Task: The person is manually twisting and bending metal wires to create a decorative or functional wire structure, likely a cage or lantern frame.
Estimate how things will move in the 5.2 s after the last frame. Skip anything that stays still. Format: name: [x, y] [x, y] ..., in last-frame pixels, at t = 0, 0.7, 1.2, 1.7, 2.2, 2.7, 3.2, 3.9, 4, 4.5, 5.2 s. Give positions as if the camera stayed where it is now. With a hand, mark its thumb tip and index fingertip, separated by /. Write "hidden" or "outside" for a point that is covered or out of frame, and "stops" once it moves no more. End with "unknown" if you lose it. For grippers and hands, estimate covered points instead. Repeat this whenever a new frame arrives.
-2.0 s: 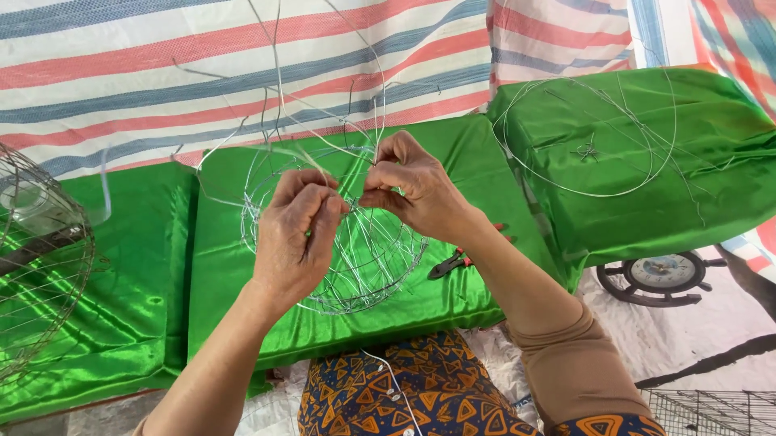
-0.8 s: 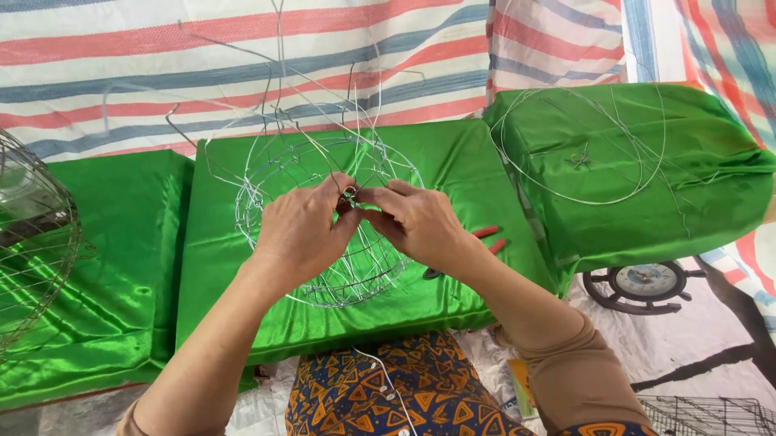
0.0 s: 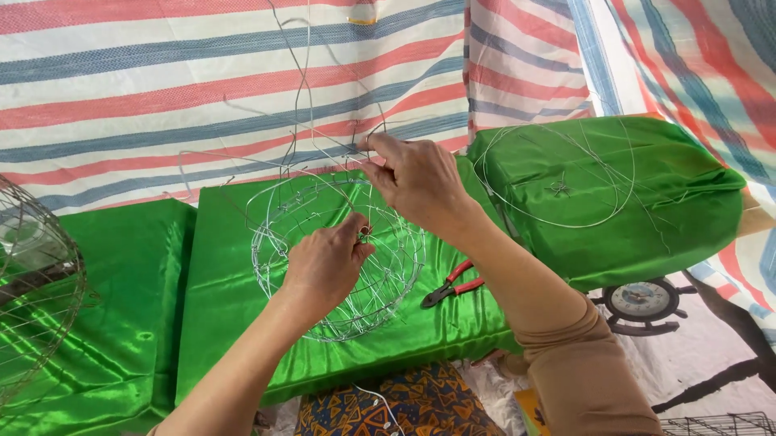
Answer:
round silver wire cage frame: [338, 254] [338, 251] [343, 246] [346, 249] [344, 245] [345, 250] [345, 254] [338, 246] [335, 245] [339, 242] [324, 237]
left hand: [368, 246]/[362, 230] [364, 232]/[366, 240] [364, 232]/[361, 250] [372, 237]/[357, 251] [367, 234]/[377, 205] [371, 235]/[375, 216] [376, 239]/[373, 224] [369, 225]/[376, 200] [368, 226]/[374, 207] [364, 232]/[357, 233] [340, 223]/[329, 239]
right hand: [364, 162]/[364, 146] [350, 170]/[353, 169] [352, 163]/[367, 157] [368, 161]/[375, 172] [379, 161]/[376, 132] [406, 141]/[416, 91] [408, 128]/[413, 87] [373, 157]/[364, 170] [371, 148]/[364, 172] [372, 169]/[362, 189] [344, 220]/[331, 223]

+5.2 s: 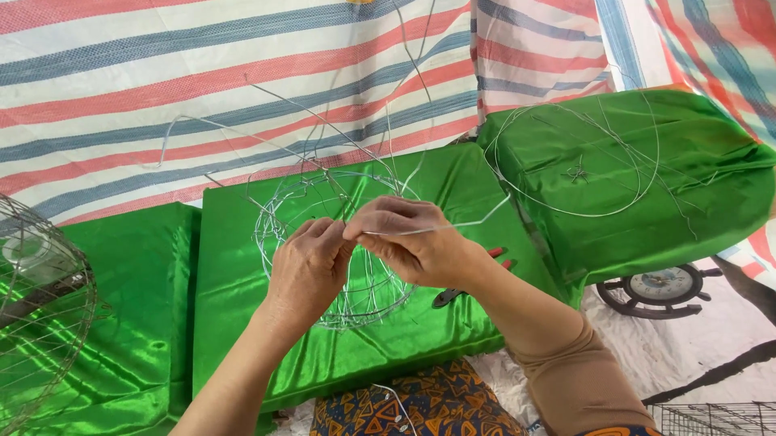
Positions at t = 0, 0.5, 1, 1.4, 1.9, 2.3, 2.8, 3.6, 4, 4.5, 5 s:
left hand: [356, 229]/[345, 245] [355, 241]/[353, 228] [354, 241]/[359, 236] [357, 237]/[361, 231] [331, 235]/[348, 233] [340, 233]/[353, 232] [354, 242]/[358, 242] [356, 241]/[345, 245] [353, 232]/[338, 235] [371, 243]/[354, 240] [371, 238]/[356, 241]
right hand: [360, 230]/[347, 233] [365, 205]/[367, 213] [385, 231]/[366, 236] [387, 293]/[373, 282] [391, 232]/[375, 233] [392, 266]/[373, 264] [370, 331]/[364, 315] [363, 351]/[356, 329] [435, 268]/[423, 247] [393, 263]/[379, 267] [403, 264]/[400, 279]

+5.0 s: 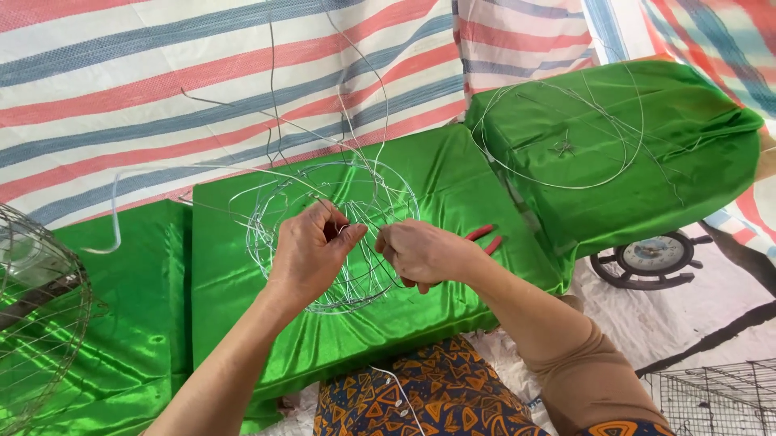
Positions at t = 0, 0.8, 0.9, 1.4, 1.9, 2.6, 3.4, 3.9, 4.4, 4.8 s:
round silver wire cage frame: [332, 235] [331, 235] [330, 234] [329, 237] [339, 236] [325, 233] [332, 233] [335, 235] [346, 226] [356, 225]
left hand: [360, 228]/[345, 232] [366, 230]/[349, 231] [365, 229]/[348, 231] [361, 225]/[345, 230] [371, 234]/[351, 236] [365, 230]/[347, 234] [375, 224]/[355, 227] [380, 230]/[363, 233] [384, 228]/[366, 234] [398, 234]/[384, 244]
right hand: [394, 253]/[393, 268] [393, 213]/[374, 189] [393, 215]/[369, 190] [403, 255]/[400, 246] [389, 250]/[381, 235] [380, 209]/[375, 208] [375, 170]/[380, 175] [327, 161]/[327, 167] [300, 161]/[310, 169] [282, 48]/[270, 71]

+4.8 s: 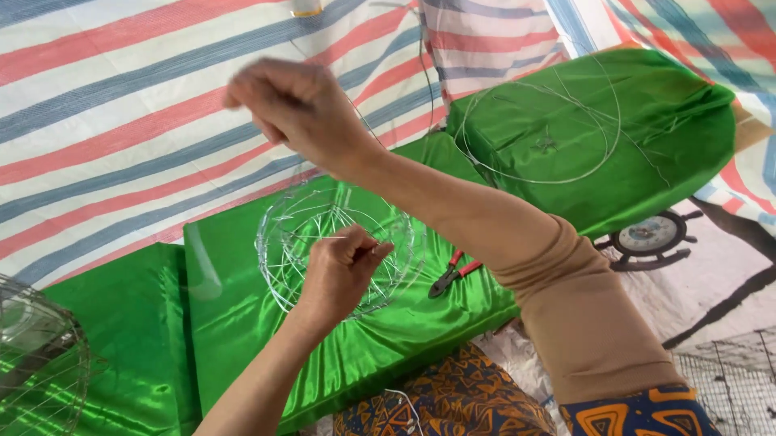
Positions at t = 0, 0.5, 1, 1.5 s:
round silver wire cage frame: [339, 247] [340, 245] [330, 245] [321, 250]
left hand: [385, 249]/[372, 262] [377, 251]/[361, 215] [360, 236]/[362, 228] [348, 236]/[351, 227]
right hand: [238, 88]/[230, 112] [272, 79]/[253, 104] [378, 107]/[354, 135] [374, 229]/[334, 103]

